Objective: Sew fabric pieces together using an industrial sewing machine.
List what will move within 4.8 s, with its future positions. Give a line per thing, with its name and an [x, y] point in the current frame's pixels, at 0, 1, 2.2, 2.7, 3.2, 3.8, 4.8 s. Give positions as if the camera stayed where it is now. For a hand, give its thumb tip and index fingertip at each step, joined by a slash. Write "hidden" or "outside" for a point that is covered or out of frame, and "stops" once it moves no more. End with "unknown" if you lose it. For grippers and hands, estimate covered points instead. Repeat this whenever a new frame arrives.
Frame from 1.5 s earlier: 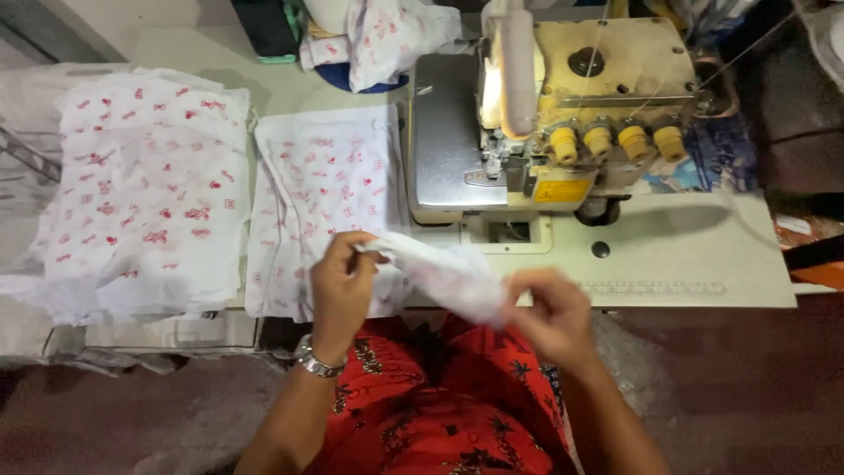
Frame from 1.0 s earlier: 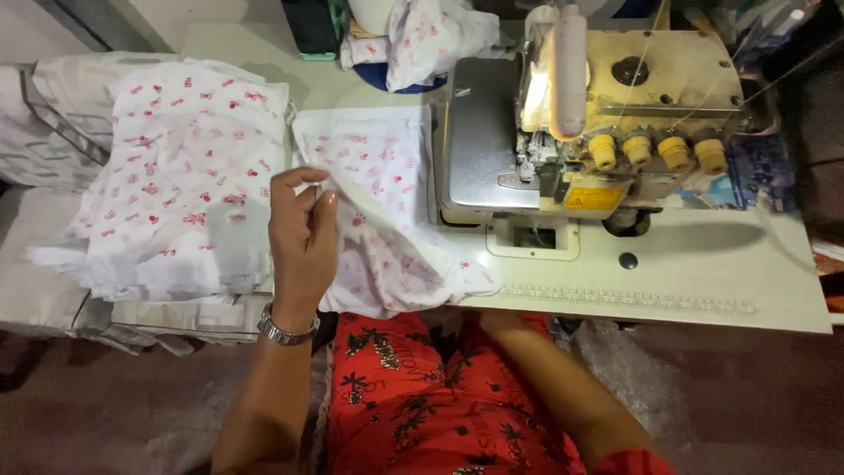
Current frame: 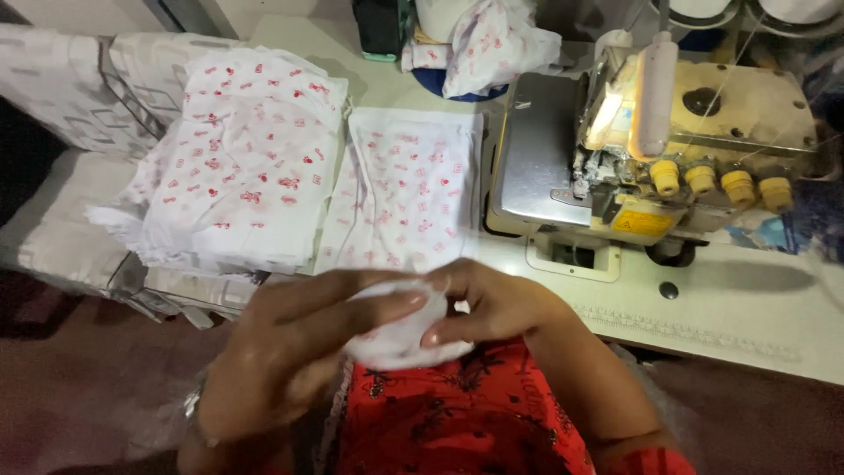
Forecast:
white fabric piece with red print: [402, 323] [418, 216] [402, 192] stops
white fabric piece with red print: [251, 161] [251, 161] [232, 160] [222, 156] [192, 143] [184, 67] [259, 157]
left hand: [347, 317]/[418, 300] [398, 159]/[405, 141] [309, 205]/[311, 204] [315, 208]/[286, 170] [133, 125]/[152, 121] [22, 68]/[27, 56] [171, 181]/[177, 181]
right hand: [429, 345]/[406, 324] [416, 196]/[419, 148] [344, 211]/[330, 191] [310, 177]/[305, 181] [312, 220]/[281, 198] [328, 242]/[296, 222] [317, 223]/[298, 215]

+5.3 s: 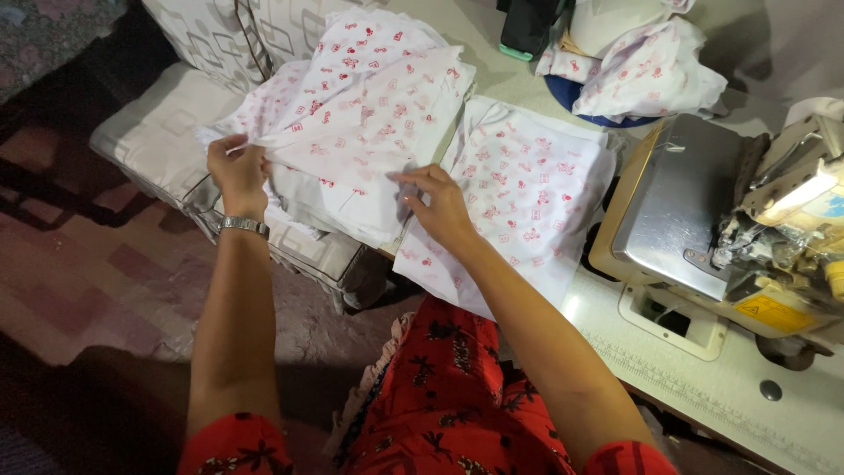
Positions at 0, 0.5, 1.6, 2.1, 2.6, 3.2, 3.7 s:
white fabric piece with red print: [367, 121] [369, 121] [366, 132] [367, 126] [354, 120] [351, 113] [356, 111]
left hand: [258, 150]/[241, 139] [386, 201]/[391, 180] [380, 211]/[380, 212] [367, 187]/[367, 184] [289, 107]/[300, 104] [350, 157]/[353, 125] [355, 160]/[362, 122]
right hand: [403, 198]/[393, 180] [399, 187]/[397, 189] [422, 188]/[417, 181] [380, 190]/[382, 173] [376, 189]/[377, 188] [372, 148]/[375, 146] [371, 150]/[375, 142]

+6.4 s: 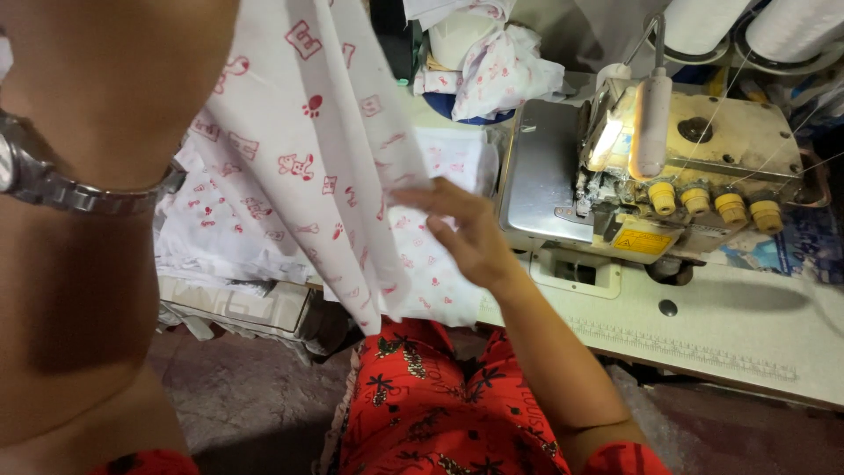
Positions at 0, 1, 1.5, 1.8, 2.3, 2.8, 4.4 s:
white fabric piece with red print: hidden [324, 174] [359, 163] [407, 181] [450, 210] [530, 278] [481, 242]
right hand: [430, 206]/[387, 195] [428, 219]/[432, 217] [492, 267]/[509, 267] [542, 282]/[564, 274] [608, 296]/[628, 288] [759, 366]/[760, 343] [470, 247]/[481, 233]

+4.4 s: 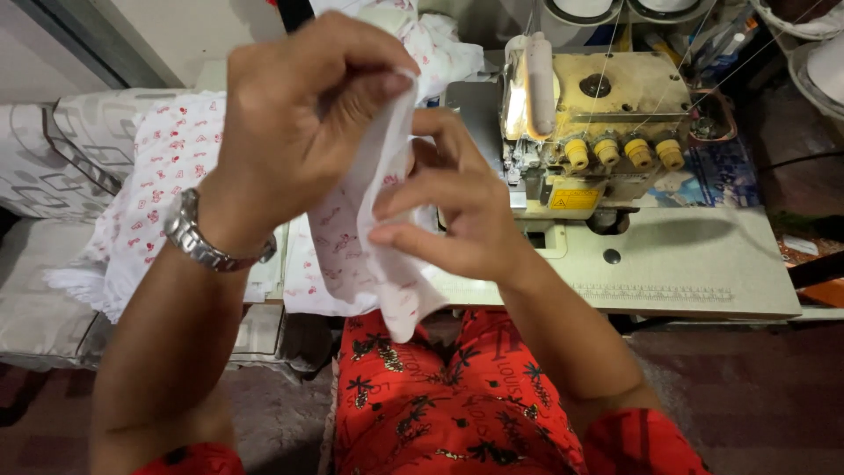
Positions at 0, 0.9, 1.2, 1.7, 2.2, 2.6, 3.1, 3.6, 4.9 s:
white fabric piece with red print: [369, 224] [285, 143] [254, 147] [304, 148] [371, 265] [478, 272] [474, 263] [472, 260] [476, 268]
left hand: [406, 71]/[406, 73] outside/[155, 22] [121, 84]/[132, 101] [68, 85]/[72, 101] [219, 78]/[229, 61] [529, 176]/[530, 183] [532, 178]/[534, 172] [522, 161]/[521, 162] [521, 174]/[521, 176]
right hand: [370, 232]/[377, 216] [387, 214]/[394, 208] [390, 208]/[392, 200] [487, 196]/[486, 198] [520, 420]/[507, 403] [538, 379]/[536, 363] [521, 254]/[539, 252] [519, 261]/[531, 263] [519, 291]/[532, 290]

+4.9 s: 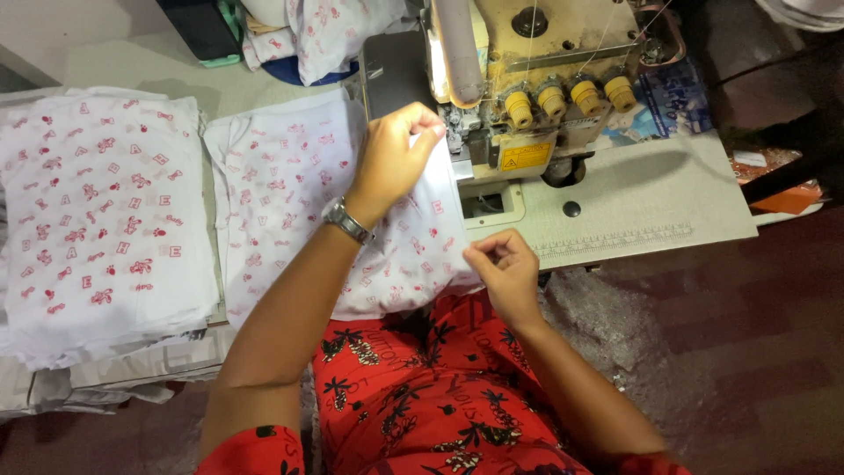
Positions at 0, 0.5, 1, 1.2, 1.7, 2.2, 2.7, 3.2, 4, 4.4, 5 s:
white fabric piece with red print: [411, 237] [416, 250] [424, 240] [425, 240] [427, 241] [387, 244] [397, 235] [395, 233] [392, 223] [394, 221] [384, 218]
left hand: [441, 127]/[441, 129] [444, 154]/[425, 160] [453, 204]/[445, 172] [452, 199]/[442, 169] [442, 202]/[395, 139] [319, 250]/[320, 232] [321, 225]/[304, 204] [438, 324]/[443, 318] [367, 233]/[371, 228] [362, 229]/[364, 224] [375, 240]/[373, 240]
right hand: [460, 254]/[474, 250] [453, 272]/[465, 266] [461, 282]/[474, 277] [465, 276]/[479, 272] [466, 270]/[475, 260] [441, 312]/[437, 307] [441, 310]/[428, 306] [447, 292]/[426, 298] [423, 270]/[429, 267] [423, 269]/[425, 267] [371, 252]/[381, 234]

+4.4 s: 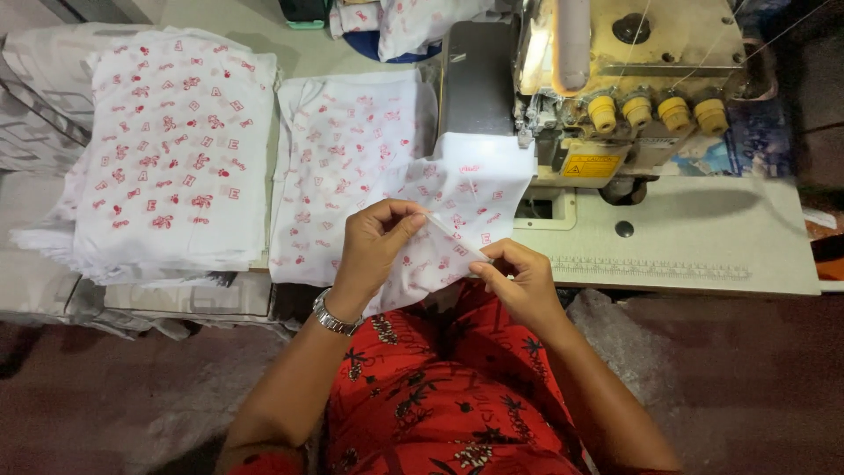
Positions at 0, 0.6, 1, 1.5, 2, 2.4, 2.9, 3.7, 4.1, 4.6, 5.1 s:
white fabric piece with red print: [455, 211] [450, 206] [442, 205] [433, 204] [435, 205] [443, 213] [438, 240] [437, 238] [438, 238] [443, 234] [447, 230]
left hand: [425, 212]/[426, 208] [437, 225]/[433, 225] [400, 223]/[404, 221] [401, 234]/[399, 220] [403, 237]/[403, 221] [422, 293]/[426, 292] [490, 355]/[473, 360] stops
right hand: [472, 264]/[475, 264] [430, 237]/[444, 221] [416, 239]/[421, 239] [400, 224]/[409, 225] [402, 225]/[414, 225] [493, 212]/[512, 215] [502, 222]/[519, 212] [502, 195]/[498, 203] [498, 208]/[495, 216] [497, 267]/[495, 262] [504, 273]/[505, 268]

